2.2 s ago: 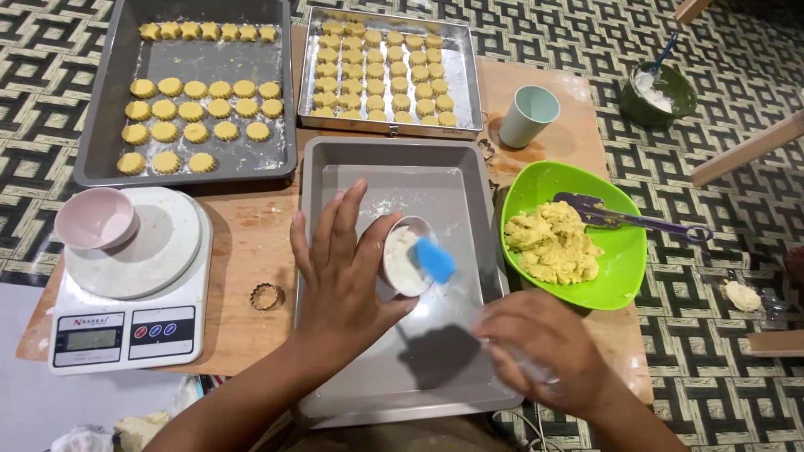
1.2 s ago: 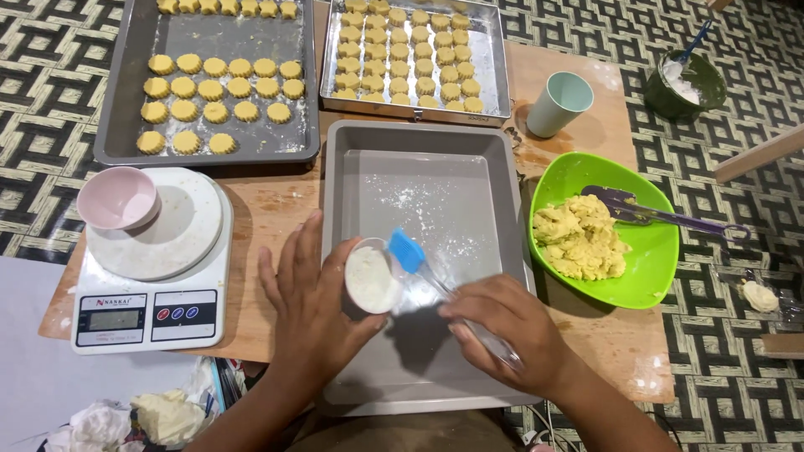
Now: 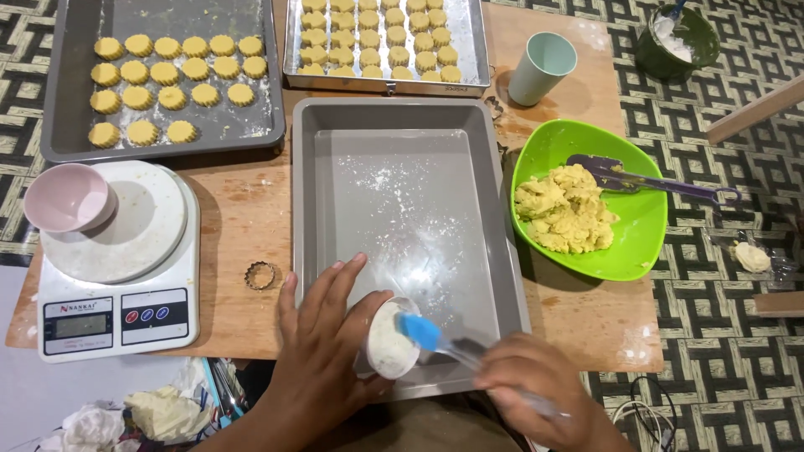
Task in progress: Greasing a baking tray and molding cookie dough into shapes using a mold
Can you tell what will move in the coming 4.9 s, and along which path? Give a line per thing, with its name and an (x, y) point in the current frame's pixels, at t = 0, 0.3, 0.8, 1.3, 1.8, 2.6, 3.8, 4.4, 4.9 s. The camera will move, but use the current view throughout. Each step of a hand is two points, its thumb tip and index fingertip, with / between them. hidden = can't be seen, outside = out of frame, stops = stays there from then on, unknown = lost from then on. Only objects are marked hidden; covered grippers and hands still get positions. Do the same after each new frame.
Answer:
small pink bowl of flour: (392, 338) (356, 333) (322, 328) (330, 373) (402, 362) (326, 249) (413, 162) (436, 171) (432, 194)
blue silicone brush with clear handle: (477, 364) (433, 346) (396, 349) (422, 368) (499, 366) (404, 239) (494, 173) (513, 192) (517, 209)
left hand: (396, 378)/(385, 298) (363, 374)/(342, 296) (339, 372)/(305, 296) (333, 431)/(325, 337) (394, 419)/(400, 324) (339, 298)/(311, 221) (419, 209)/(398, 135) (428, 214)/(425, 145) (423, 236)/(424, 168)
right hand: (503, 389)/(483, 380) (455, 368)/(437, 362) (414, 372)/(400, 366) (437, 392)/(423, 391) (515, 391)/(495, 389) (417, 250)/(401, 253) (500, 179)/(485, 179) (523, 194)/(507, 194) (524, 217)/(506, 217)

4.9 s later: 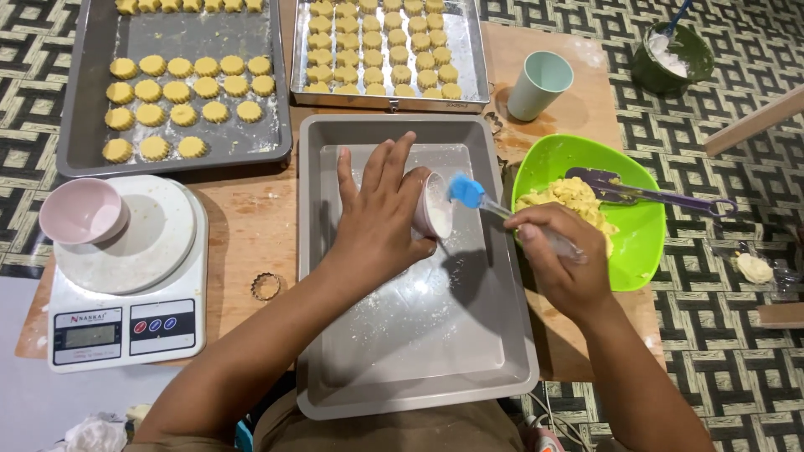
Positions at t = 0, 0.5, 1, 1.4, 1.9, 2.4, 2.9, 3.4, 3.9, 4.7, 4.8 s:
small pink bowl of flour: (432, 205) (391, 230) (336, 286) (335, 293) (325, 237) (323, 187) (325, 159) (338, 155) (394, 205) (429, 325) (437, 336)
blue silicone brush with clear handle: (515, 218) (453, 262) (412, 278) (401, 286) (386, 240) (391, 178) (376, 173) (393, 160) (471, 218) (519, 343) (507, 364)
left hand: (424, 246)/(424, 179) (389, 277)/(380, 205) (341, 333)/(322, 260) (341, 338)/(320, 266) (343, 282)/(311, 212) (341, 229)/(303, 168) (345, 199)/(305, 129) (356, 197)/(315, 130) (403, 257)/(382, 174) (417, 364)/(426, 287) (423, 368)/(434, 295)
right hand: (521, 226)/(504, 227) (467, 269)/(454, 267) (428, 287)/(414, 290) (409, 297)/(397, 299) (396, 245)/(384, 247) (398, 185)/(384, 187) (381, 171)/(369, 174) (401, 161)/(389, 164) (483, 222)/(465, 220) (535, 365)/(517, 358) (529, 381)/(511, 374)

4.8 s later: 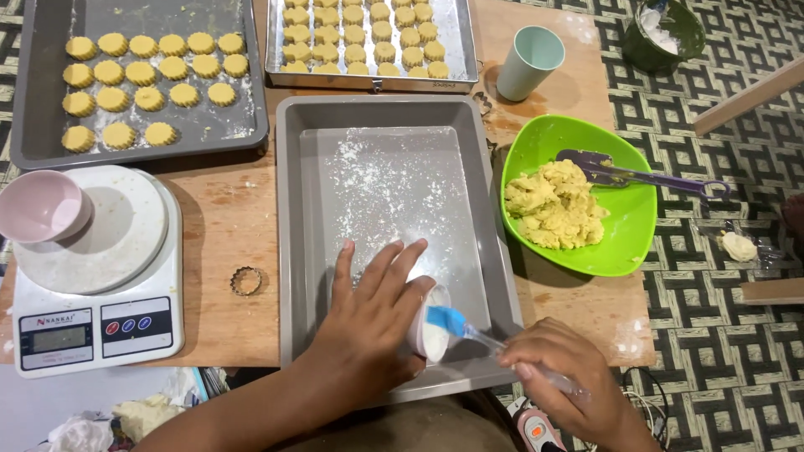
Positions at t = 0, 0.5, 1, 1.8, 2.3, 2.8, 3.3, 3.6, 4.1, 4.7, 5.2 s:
small pink bowl of flour: (431, 324) (433, 331) (429, 343) (287, 308) (254, 312) (257, 307) (259, 308) (261, 308) (263, 306) (263, 301) (263, 298)
blue silicone brush with clear handle: (502, 350) (517, 366) (531, 357) (476, 295) (403, 260) (357, 223) (392, 177) (381, 266) (410, 308) (455, 299) (481, 274)
left hand: (417, 357)/(427, 283) (428, 358)/(431, 292) (415, 377)/(428, 303) (324, 343)/(273, 273) (303, 326)/(219, 266) (304, 321)/(236, 269) (305, 324)/(238, 267) (306, 322)/(237, 267) (309, 322)/(241, 267) (309, 316)/(239, 261) (304, 315)/(238, 259)
right hand: (526, 367)/(507, 361) (538, 381)/(518, 376) (545, 372)/(525, 369) (469, 325)/(466, 316) (412, 270)/(410, 275) (376, 223)/(343, 215) (373, 199)/(359, 181) (394, 278)/(368, 258) (415, 339)/(394, 318) (465, 319)/(451, 298) (479, 294)/(475, 272)

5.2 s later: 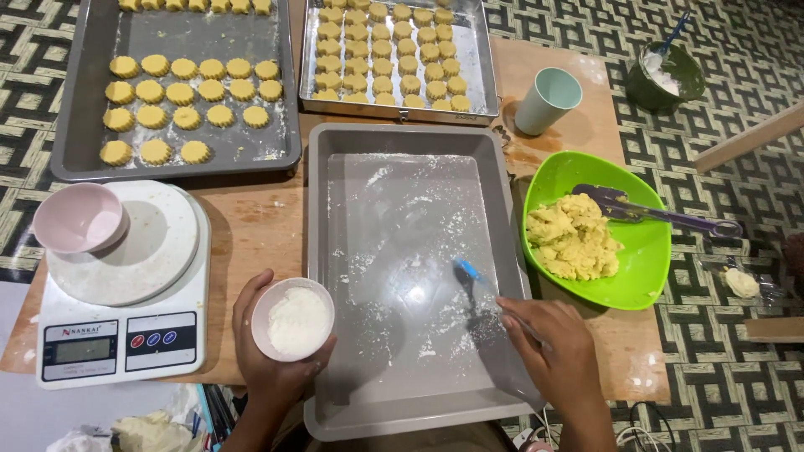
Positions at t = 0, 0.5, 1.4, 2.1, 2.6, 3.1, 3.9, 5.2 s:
blue silicone brush with clear handle: (505, 305) (506, 313) (484, 309) (483, 310) (485, 312) (465, 336) (528, 405) (392, 344)
right hand: (503, 324)/(499, 303) (509, 330)/(501, 310) (492, 328)/(482, 312) (492, 328)/(483, 312) (492, 326)/(483, 314) (476, 363)/(462, 339) (540, 414)/(524, 400) (428, 355)/(388, 343)

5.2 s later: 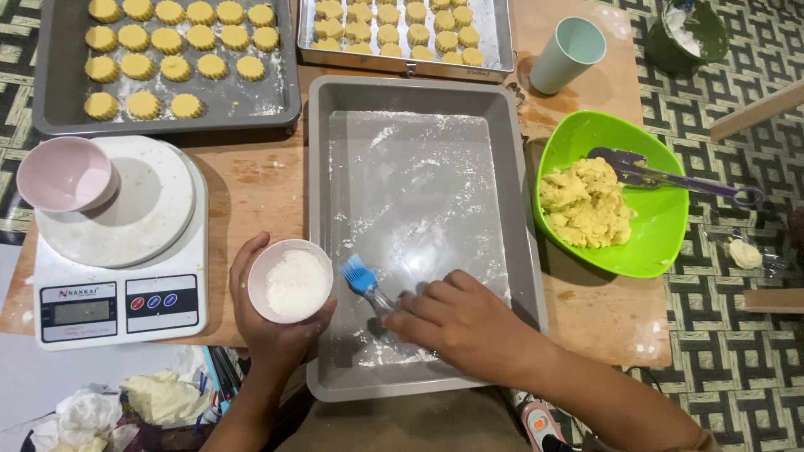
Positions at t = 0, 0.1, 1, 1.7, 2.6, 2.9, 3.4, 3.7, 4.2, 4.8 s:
blue silicone brush with clear handle: (392, 309) (411, 273) (510, 162) (377, 178) (423, 283) (491, 269) (410, 349) (454, 298) (512, 250) (574, 347)
right hand: (429, 320)/(389, 308) (442, 287)/(399, 269) (480, 158)/(476, 156) (370, 188)/(360, 173) (446, 308)/(424, 280) (488, 305)/(474, 277) (432, 367)/(400, 346) (468, 331)/(450, 306) (513, 273)/(502, 250) (593, 372)/(564, 351)

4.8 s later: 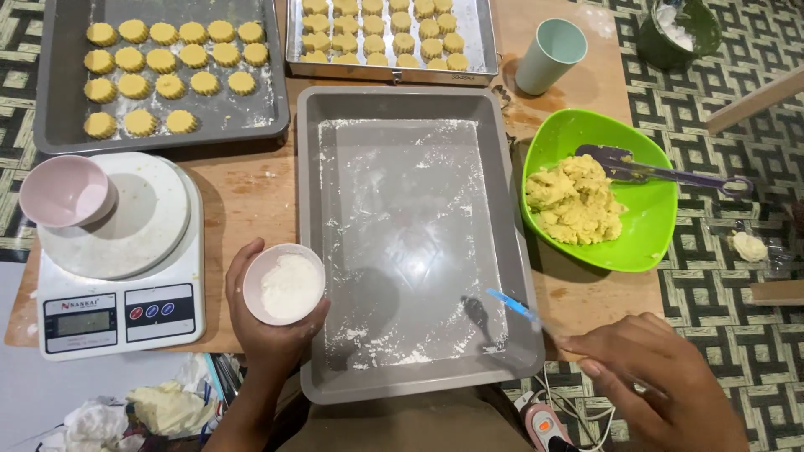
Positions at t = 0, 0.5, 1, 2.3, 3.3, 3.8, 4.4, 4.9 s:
small pink bowl of flour: (284, 284) (283, 284) (281, 284) (248, 202) (234, 202) stops
blue silicone brush with clear handle: (565, 339) (576, 307) (562, 286) (452, 226) (259, 163) (252, 166) stops
left hand: (323, 299)/(258, 249) (320, 303)/(259, 249) (317, 302)/(257, 249) (277, 226)/(196, 178) (255, 238)/(166, 194) (314, 296)/(295, 244) (296, 283)/(288, 245) (203, 307)/(202, 304)
right hand: (583, 362)/(554, 343) (597, 329)/(577, 313) (587, 309)/(573, 292) (468, 250)/(455, 206) (269, 99)/(278, 92) (515, 282)/(513, 256) (562, 287)/(568, 259) (552, 245)/(559, 239)

